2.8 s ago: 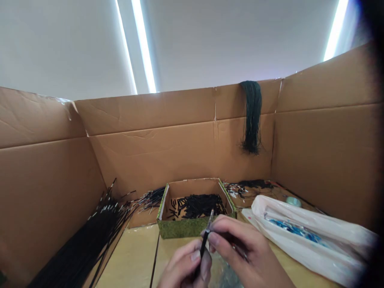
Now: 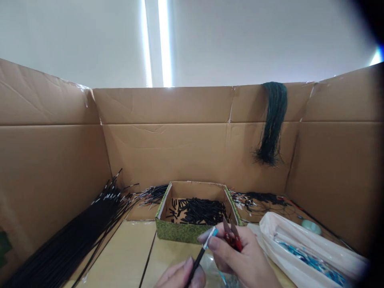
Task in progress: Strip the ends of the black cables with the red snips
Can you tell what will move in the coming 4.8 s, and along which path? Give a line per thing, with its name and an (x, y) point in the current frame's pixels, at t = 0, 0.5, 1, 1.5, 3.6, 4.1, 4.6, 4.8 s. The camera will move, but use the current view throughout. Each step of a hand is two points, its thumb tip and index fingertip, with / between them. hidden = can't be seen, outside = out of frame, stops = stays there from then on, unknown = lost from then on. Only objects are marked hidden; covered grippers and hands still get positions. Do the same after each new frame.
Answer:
red snips: (233, 235) (231, 237) (228, 241) (228, 258) (226, 241) (225, 234) (253, 231) (310, 242)
black cable: hidden hidden (188, 248) (190, 250) hidden (204, 249) (220, 280) (203, 256)
right hand: (207, 236)/(202, 246) (204, 239)/(206, 252) (208, 240)/(199, 232) (211, 253)/(206, 271) (205, 242)/(207, 249) (206, 241)/(215, 247) (234, 228)/(238, 235) (293, 239)/(308, 253)

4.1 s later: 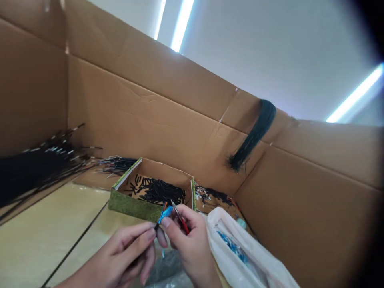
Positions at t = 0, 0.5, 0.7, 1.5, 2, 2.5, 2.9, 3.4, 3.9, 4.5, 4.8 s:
red snips: (181, 219) (205, 220) (242, 235) (197, 253) (190, 229) (197, 230) (197, 248) (200, 269) (202, 250) (187, 244) (194, 241)
black cable: (155, 230) (162, 259) (153, 236) outside (145, 271) (146, 245) (152, 238) (136, 262) (152, 252) (152, 241) (151, 239)
left hand: (158, 231)/(157, 254) (162, 266)/outside (162, 236)/(158, 258) outside (142, 279)/outside (149, 248)/(145, 270) (150, 246)/(160, 234) (151, 244)/outside (147, 261)/(155, 266) (148, 246)/(154, 242) (146, 247)/(155, 238)
right hand: (161, 222)/(167, 230) (190, 215)/(190, 221) (231, 231)/(237, 242) (170, 273)/(172, 268) (164, 235)/(164, 237) (179, 226)/(176, 220) (177, 236)/(174, 232) (180, 256)/(172, 245) (181, 240)/(180, 244) (184, 244)/(176, 225) (176, 233)/(175, 244)

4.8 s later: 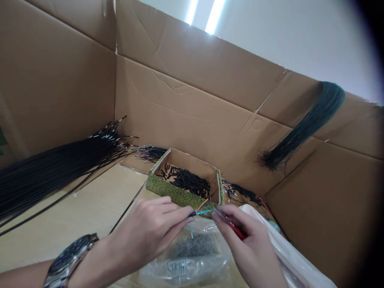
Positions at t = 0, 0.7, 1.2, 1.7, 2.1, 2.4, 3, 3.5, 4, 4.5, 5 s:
red snips: (232, 225) (212, 251) (235, 249) (215, 248) (205, 276) (212, 276) (221, 273) (219, 275) (213, 268) (254, 284) outside
black cable: (191, 214) (183, 217) (178, 234) (185, 247) (124, 253) (123, 261) (116, 273) (116, 273) (176, 257) (192, 276) (202, 270)
left hand: (187, 219)/(193, 215) (193, 218)/(182, 243) (193, 236)/(185, 254) (186, 251)/(182, 261) (198, 249)/(180, 275) (199, 251)/(184, 280) (202, 265)/outside (203, 268)/outside (197, 268)/(184, 286) (197, 284)/outside (194, 274)/(205, 286)
right hand: (214, 214)/(212, 224) (211, 234)/(195, 221) (218, 242)/(205, 237) (217, 260)/(218, 265) (201, 263)/(202, 269) (208, 264)/(202, 263) (219, 282)/(211, 270) (217, 284)/(214, 279) (213, 280)/outside outside/(226, 274) outside

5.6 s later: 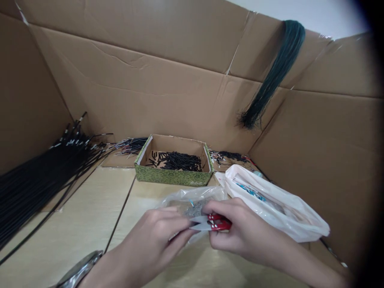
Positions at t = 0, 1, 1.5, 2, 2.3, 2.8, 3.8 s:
red snips: (214, 223) (232, 238) (224, 235) (227, 257) (210, 237) (223, 221) (277, 246)
black cable: (187, 227) (194, 225) (194, 216) (189, 206) (193, 217) (202, 231) (167, 188)
left hand: (194, 227)/(193, 242) (195, 227)/(204, 239) (186, 222)/(201, 217) (186, 210)/(192, 210) (193, 223)/(193, 228) (192, 230)/(201, 229) (170, 197)/(178, 194)
right hand: (216, 233)/(213, 232) (206, 230)/(204, 222) (200, 216)/(206, 229) (213, 245)/(203, 226) (218, 229)/(207, 228) (212, 227)/(211, 235) (244, 230)/(244, 240)

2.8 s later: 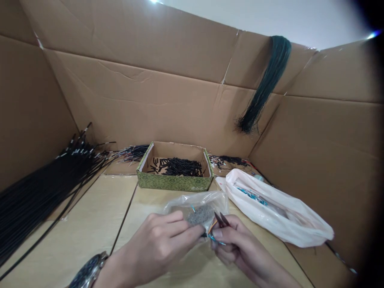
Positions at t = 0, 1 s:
red snips: (223, 225) (276, 248)
black cable: (203, 235) (168, 193)
left hand: (193, 233)/(202, 233) (171, 202)/(179, 199)
right hand: (212, 231)/(211, 239) (244, 233)/(244, 243)

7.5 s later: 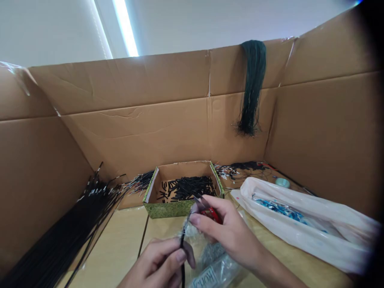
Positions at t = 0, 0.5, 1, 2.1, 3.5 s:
red snips: (208, 211) (204, 222) (197, 232) (194, 222) (203, 238)
black cable: (182, 246) (184, 271) (181, 270) (185, 264) (193, 280)
left hand: (185, 250)/(189, 273) (187, 253)/(186, 283) (168, 246)/(175, 263) (179, 243)/(179, 277) (181, 256)/(179, 283)
right hand: (189, 216)/(195, 223) (184, 236)/(193, 239) (181, 238)/(190, 244) (177, 224)/(189, 237) (186, 245)/(194, 248)

